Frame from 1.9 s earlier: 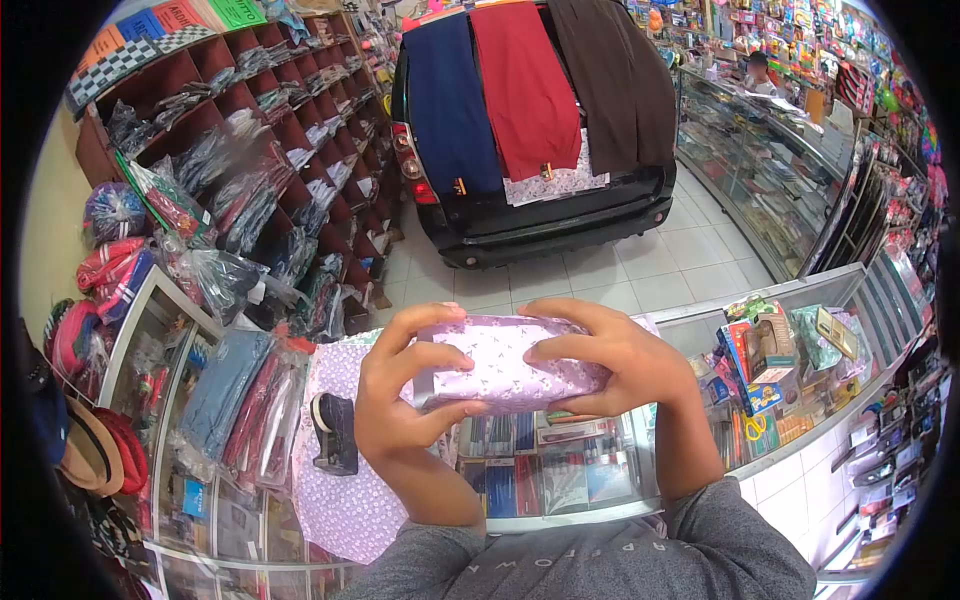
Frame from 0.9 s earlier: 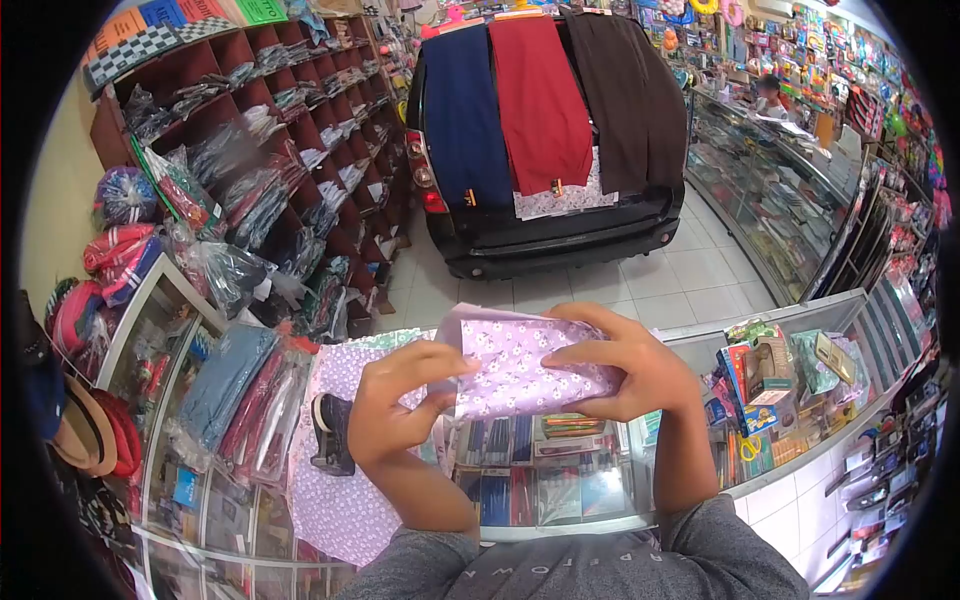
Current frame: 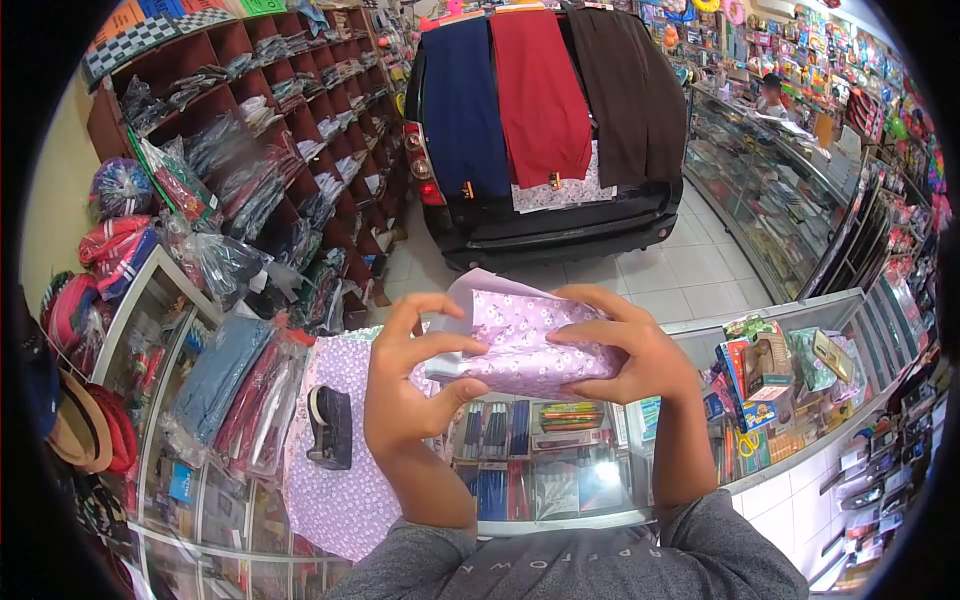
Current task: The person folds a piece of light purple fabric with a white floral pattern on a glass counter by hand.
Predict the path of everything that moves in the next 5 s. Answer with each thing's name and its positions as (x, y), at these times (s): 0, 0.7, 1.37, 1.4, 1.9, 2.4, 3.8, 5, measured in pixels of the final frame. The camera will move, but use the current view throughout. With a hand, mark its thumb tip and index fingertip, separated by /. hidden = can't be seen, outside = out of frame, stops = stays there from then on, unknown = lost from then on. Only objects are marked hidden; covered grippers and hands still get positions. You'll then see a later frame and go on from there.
package wrapped in purple floral paper: (525, 345) (519, 361) (510, 391) (510, 391) (514, 403) (510, 404) (516, 396) (504, 389)
left hand: (499, 393)/(473, 345) (478, 375)/(481, 345) (502, 394)/(502, 363) (504, 395)/(503, 364) (510, 385)/(505, 344) (503, 396)/(488, 357) (495, 382)/(495, 360) (472, 378)/(467, 369)
right hand: (574, 390)/(554, 338) (550, 399)/(536, 343) (526, 417)/(532, 339) (525, 417)/(531, 334) (523, 404)/(517, 349) (515, 403)/(512, 354) (518, 372)/(517, 357) (523, 416)/(514, 348)

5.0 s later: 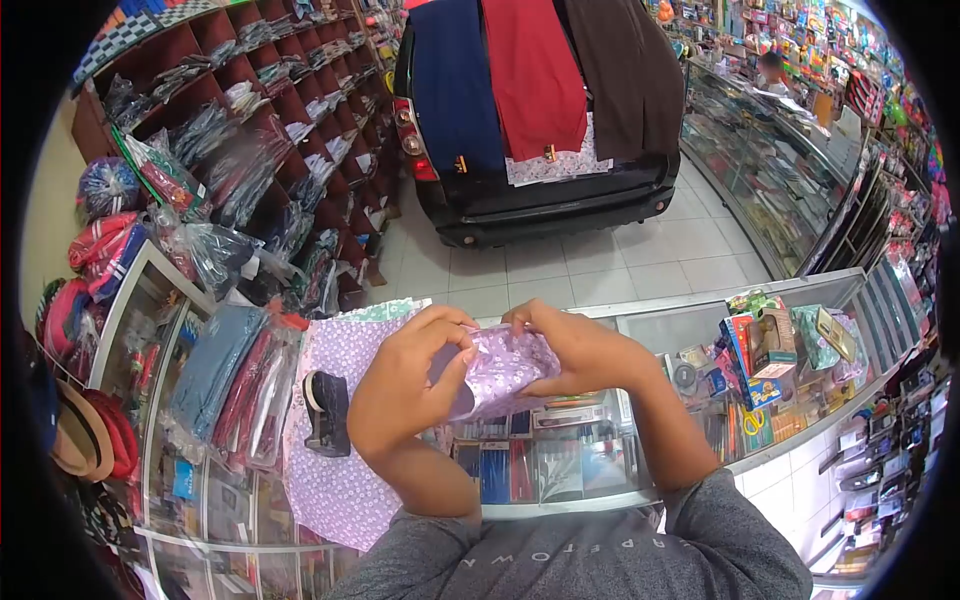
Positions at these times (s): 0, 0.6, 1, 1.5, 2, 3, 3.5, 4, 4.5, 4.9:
package wrapped in purple floral paper: (504, 369) (528, 380) (523, 366) (527, 354) (546, 359) (548, 382) (541, 390) (535, 396) (557, 333) (565, 319)
left hand: (470, 358)/(465, 348) (473, 355)/(469, 346) (502, 423)/(477, 316) (506, 388)/(485, 335) (522, 355)/(506, 330) (506, 364)/(515, 325) (521, 373)/(510, 339) (509, 349)/(505, 333) (515, 279)/(479, 247) (538, 290)/(533, 256)
right hand: (525, 396)/(514, 325) (527, 386)/(518, 356) (534, 366)/(527, 334) (548, 362)/(543, 325) (553, 360)/(551, 326) (541, 366)/(559, 331) (541, 374)/(543, 356) (537, 359)/(549, 340) (571, 292)/(588, 311) (575, 287)/(583, 284)

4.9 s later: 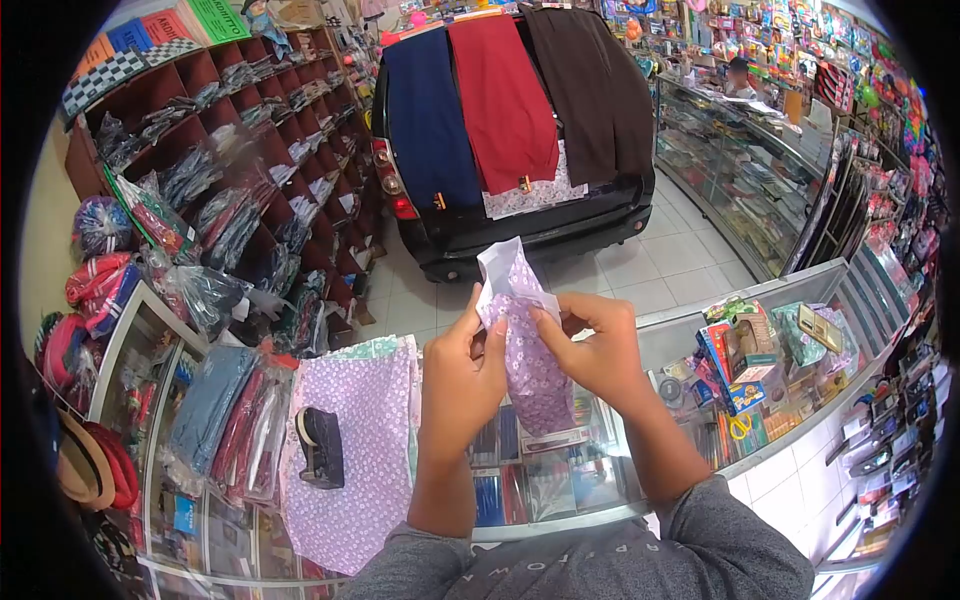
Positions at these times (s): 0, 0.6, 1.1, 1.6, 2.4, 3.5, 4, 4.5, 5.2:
package wrapped in purple floral paper: (528, 345) (525, 370) (520, 383) (512, 390) (509, 390) (545, 400) (563, 354) (566, 358) (546, 355)
left hand: (499, 320)/(494, 289) (509, 338)/(489, 326) (516, 354)/(505, 341) (515, 372)/(510, 355) (516, 390)/(509, 375) (548, 412)/(540, 396) (548, 334)/(498, 257) (557, 336)/(563, 318) (559, 365)/(542, 318)
right hand: (535, 315)/(543, 311) (525, 337)/(528, 328) (537, 345)/(529, 337) (536, 366)/(519, 337) (534, 373)/(526, 356) (568, 404)/(565, 399) (587, 349)/(588, 340) (578, 334)/(583, 326) (566, 321)/(571, 314)

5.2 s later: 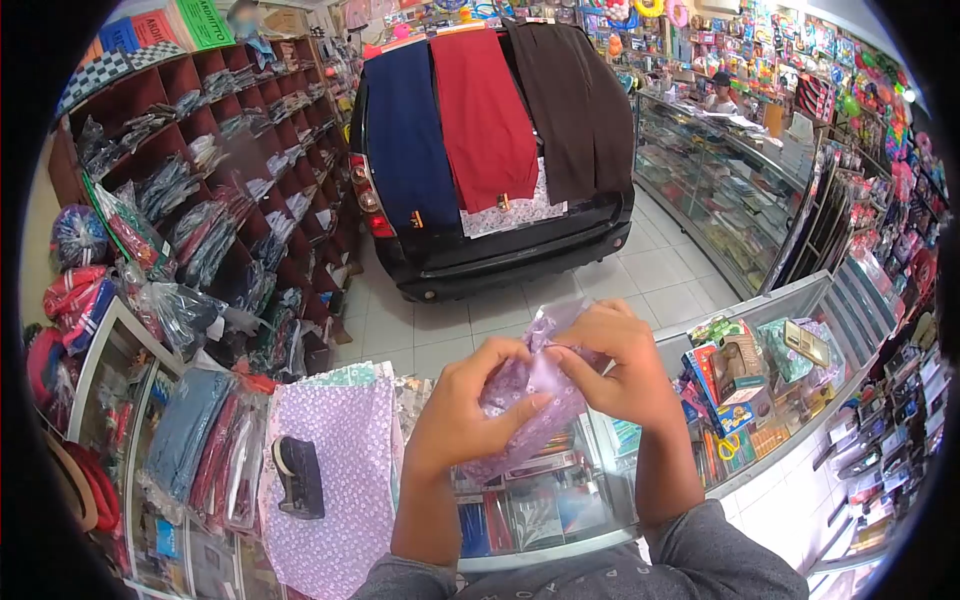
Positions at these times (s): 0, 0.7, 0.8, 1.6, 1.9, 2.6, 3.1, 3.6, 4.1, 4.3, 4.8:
package wrapped in purple floral paper: (531, 393) (518, 376) (522, 382) (529, 395) (532, 392) (524, 413) (528, 412) (541, 398) (545, 385) (547, 378) (561, 370)
left hand: (545, 403)/(526, 353) (530, 410)/(521, 351) (526, 408)/(525, 356) (532, 415)/(528, 376) (532, 394)/(528, 367) (525, 383)/(519, 337) (523, 381)/(520, 337) (536, 436)/(521, 370) (532, 428)/(531, 341) (530, 419)/(518, 348) (538, 386)/(528, 377)
right hand: (552, 358)/(557, 351) (526, 381)/(529, 368) (527, 381)/(526, 368) (545, 391)/(536, 360) (552, 394)/(545, 375) (540, 369)/(548, 349) (550, 367)/(537, 319) (577, 365)/(574, 355) (582, 350)/(581, 336) (586, 341)/(587, 327) (585, 338)/(591, 322)

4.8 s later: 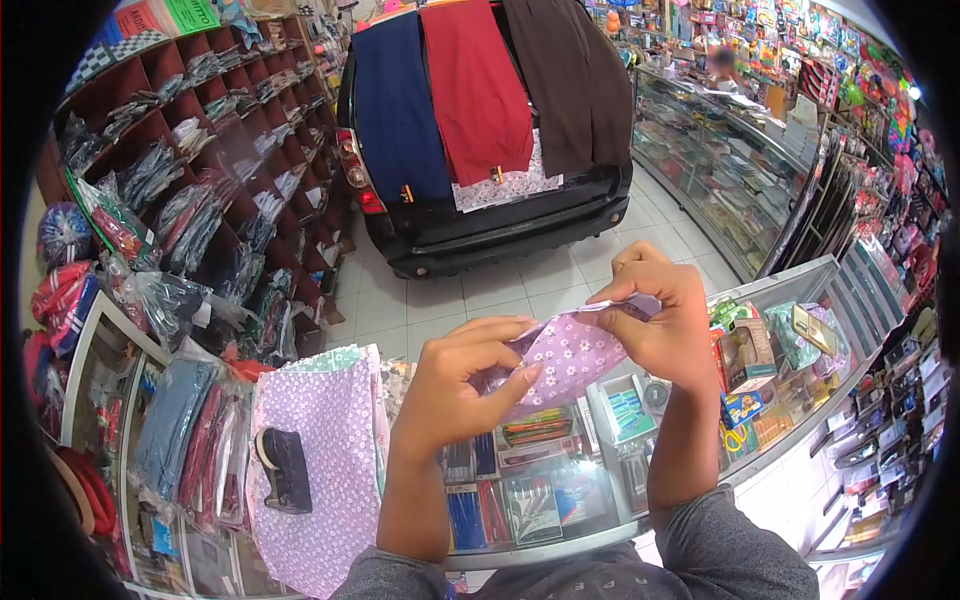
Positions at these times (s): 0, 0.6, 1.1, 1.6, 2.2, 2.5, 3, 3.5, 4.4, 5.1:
package wrapped in purple floral paper: (561, 358) (546, 367) (539, 387) (549, 402) (527, 388) (521, 375) (524, 363) (513, 367) (514, 403) (488, 376)
left hand: (534, 376)/(522, 366) (527, 389)/(519, 380) (533, 402)/(529, 336) (535, 391)/(538, 374) (513, 366)/(500, 371) (501, 350)/(485, 360) (484, 365)/(500, 336) (475, 368)/(501, 334) (474, 381)/(511, 341) (462, 336)/(458, 327)
right hand: (589, 321)/(596, 303) (575, 367)/(556, 335) (564, 363)/(556, 355) (555, 370)/(551, 359) (546, 354)/(546, 329) (553, 346)/(564, 311) (554, 348)/(552, 324) (543, 356)/(538, 338) (539, 363)/(533, 347) (540, 348)/(553, 273)

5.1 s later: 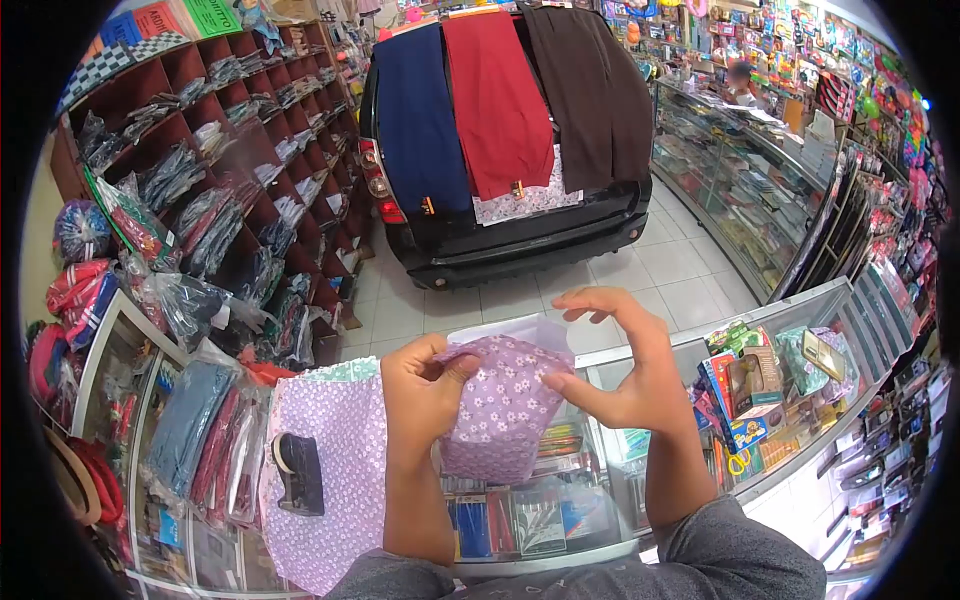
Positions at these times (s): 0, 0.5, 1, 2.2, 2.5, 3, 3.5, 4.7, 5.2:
package wrapped in purple floral paper: (502, 400) (536, 417) (528, 409) (499, 352) (504, 356) (491, 357) (511, 374) (505, 388) (507, 407)
left hand: (480, 360)/(476, 351) (504, 389)/(520, 374) (519, 387)/(517, 378) (455, 330)/(456, 326) (463, 326)/(464, 330) (460, 332)/(453, 334) (450, 325)/(461, 323) (511, 400)/(463, 300) (513, 427)/(474, 327)
right hand: (553, 378)/(568, 309) (533, 387)/(541, 373) (546, 356)/(547, 348) (519, 411)/(522, 299) (527, 409)/(527, 300) (541, 442)/(546, 290) (519, 413)/(504, 335) (499, 411)/(518, 311) (534, 413)/(505, 335)

